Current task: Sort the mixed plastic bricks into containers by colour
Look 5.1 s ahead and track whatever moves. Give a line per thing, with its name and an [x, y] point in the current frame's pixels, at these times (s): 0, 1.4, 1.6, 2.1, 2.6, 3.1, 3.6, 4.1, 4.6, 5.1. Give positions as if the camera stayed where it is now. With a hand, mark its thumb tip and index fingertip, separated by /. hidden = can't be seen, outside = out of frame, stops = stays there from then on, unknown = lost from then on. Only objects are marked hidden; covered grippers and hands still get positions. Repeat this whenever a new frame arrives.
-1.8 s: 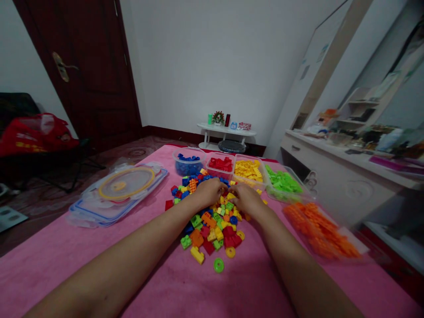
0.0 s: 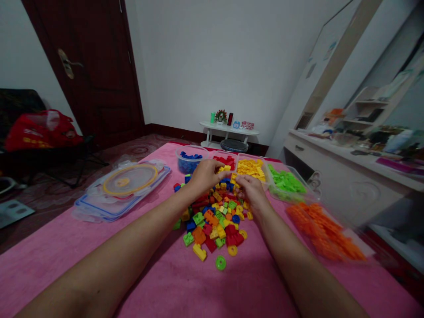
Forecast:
handful of yellow bricks: [234, 179] [261, 157] hidden hidden hidden hidden hidden hidden hidden hidden
handful of yellow bricks: hidden hidden hidden hidden [237, 184] [240, 175] [238, 180] [237, 178] [242, 181] hidden
left hand: [230, 175]/[226, 175] [232, 183]/[235, 182] [239, 199]/[241, 195] [238, 203]/[238, 204] [217, 187]/[220, 188] [215, 188]/[219, 187] [226, 178]/[227, 179] [233, 174]/[232, 175] [219, 189]/[224, 190] [219, 189]/[223, 190]
right hand: [235, 179]/[235, 180] [265, 143]/[259, 149] [252, 161]/[251, 161] [258, 206]/[257, 203] [239, 189]/[239, 185] [243, 172]/[246, 170] [241, 176]/[242, 175] [238, 168]/[237, 173] [242, 172]/[245, 175] [256, 173]/[257, 173]

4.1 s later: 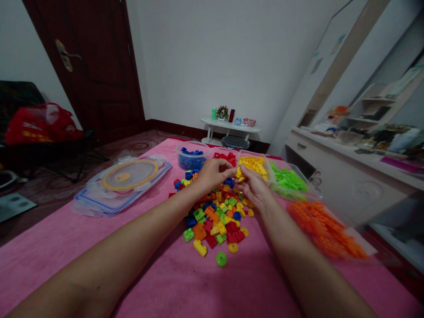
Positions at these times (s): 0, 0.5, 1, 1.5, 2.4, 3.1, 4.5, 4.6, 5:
handful of yellow bricks: hidden hidden hidden hidden [233, 193] [237, 180] [246, 173] [247, 172] [234, 173]
left hand: [235, 171]/[234, 171] [220, 185]/[225, 187] [220, 185]/[224, 187] [219, 185]/[224, 187] [220, 184]/[225, 183] [221, 184]/[226, 184] [239, 212]/[248, 213] [237, 206]/[246, 207] [234, 164]/[234, 164]
right hand: [240, 164]/[239, 169] [244, 169]/[247, 172] [258, 170]/[258, 170] [251, 201]/[245, 195] [231, 198]/[230, 195] [234, 182]/[233, 182] unknown

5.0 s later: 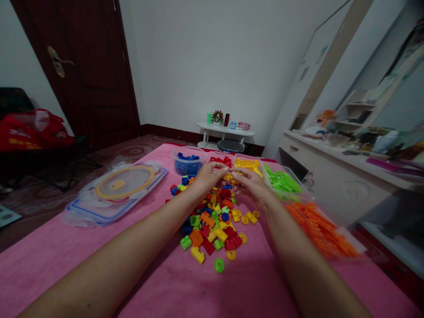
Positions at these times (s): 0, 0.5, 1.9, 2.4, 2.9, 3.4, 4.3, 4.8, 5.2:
left hand: [229, 168]/[229, 169] [228, 167]/[229, 177] [226, 199]/[232, 200] [224, 197]/[229, 197] stops
right hand: [231, 175]/[229, 171] [225, 181]/[222, 181] [241, 205]/[237, 203] [239, 194]/[239, 198] [240, 197]/[241, 200] [257, 166]/[256, 161] [283, 163]/[281, 159] [260, 194]/[254, 189] [263, 205]/[260, 201]

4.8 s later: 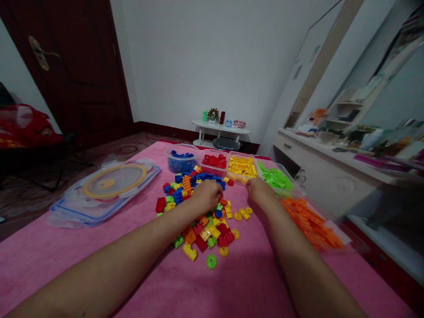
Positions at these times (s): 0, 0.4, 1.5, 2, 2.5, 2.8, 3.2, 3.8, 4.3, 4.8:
small red brick: hidden hidden hidden hidden hidden hidden [221, 185] [212, 149] hidden hidden
left hand: [218, 195]/[222, 196] [218, 195]/[222, 196] [219, 195]/[222, 196] [219, 195]/[221, 196] [210, 175]/[213, 175] [195, 175]/[198, 172] [220, 168]/[227, 177] [221, 134]/[219, 138] [210, 181]/[214, 182] [203, 196]/[208, 191]
right hand: [253, 191]/[248, 186] [256, 201]/[253, 197] [233, 186]/[223, 179] [234, 190]/[230, 184] [234, 191]/[235, 188] [232, 190]/[233, 187] [221, 169]/[222, 160] [241, 164]/[236, 161] [219, 196]/[213, 187] [227, 194]/[229, 198]

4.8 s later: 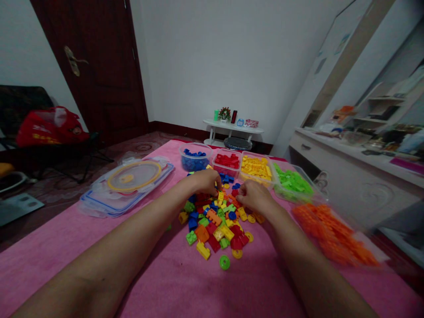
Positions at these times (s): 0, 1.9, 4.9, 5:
left hand: [216, 195]/[221, 191] [231, 170]/[237, 178] [230, 173]/[230, 171] [230, 168]/[230, 165]
right hand: [241, 195]/[243, 199] [240, 177]/[238, 174] [249, 180]/[245, 181] [251, 179]/[247, 180]

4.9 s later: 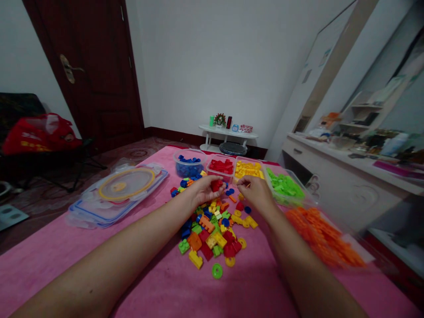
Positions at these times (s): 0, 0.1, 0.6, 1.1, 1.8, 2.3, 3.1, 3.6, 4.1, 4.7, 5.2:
small orange brick: [224, 207] [224, 207] [224, 207] [226, 204] [258, 183] hidden hidden hidden hidden hidden hidden
pile of mixed plastic bricks: [210, 224] [210, 224] [210, 224] [210, 224] [210, 224] [210, 224] [199, 218] [201, 216] [203, 219] stops
left hand: [222, 179]/[222, 177] [222, 174]/[222, 171] [235, 164]/[234, 159] [223, 204]/[224, 202] [222, 208]/[220, 205] [220, 209]/[219, 206] [219, 199]/[222, 199] [217, 194]/[223, 194] [204, 195]/[208, 194] [229, 187]/[225, 196] [226, 182]/[224, 187]
right hand: [241, 186]/[237, 187] [243, 185]/[239, 186] [234, 201]/[226, 195] [231, 204]/[224, 200] [260, 186]/[263, 187] [296, 205]/[297, 204] [185, 232]/[184, 232] [196, 222]/[197, 223] [220, 196]/[223, 201] [224, 211]/[223, 210] [219, 204]/[221, 206]

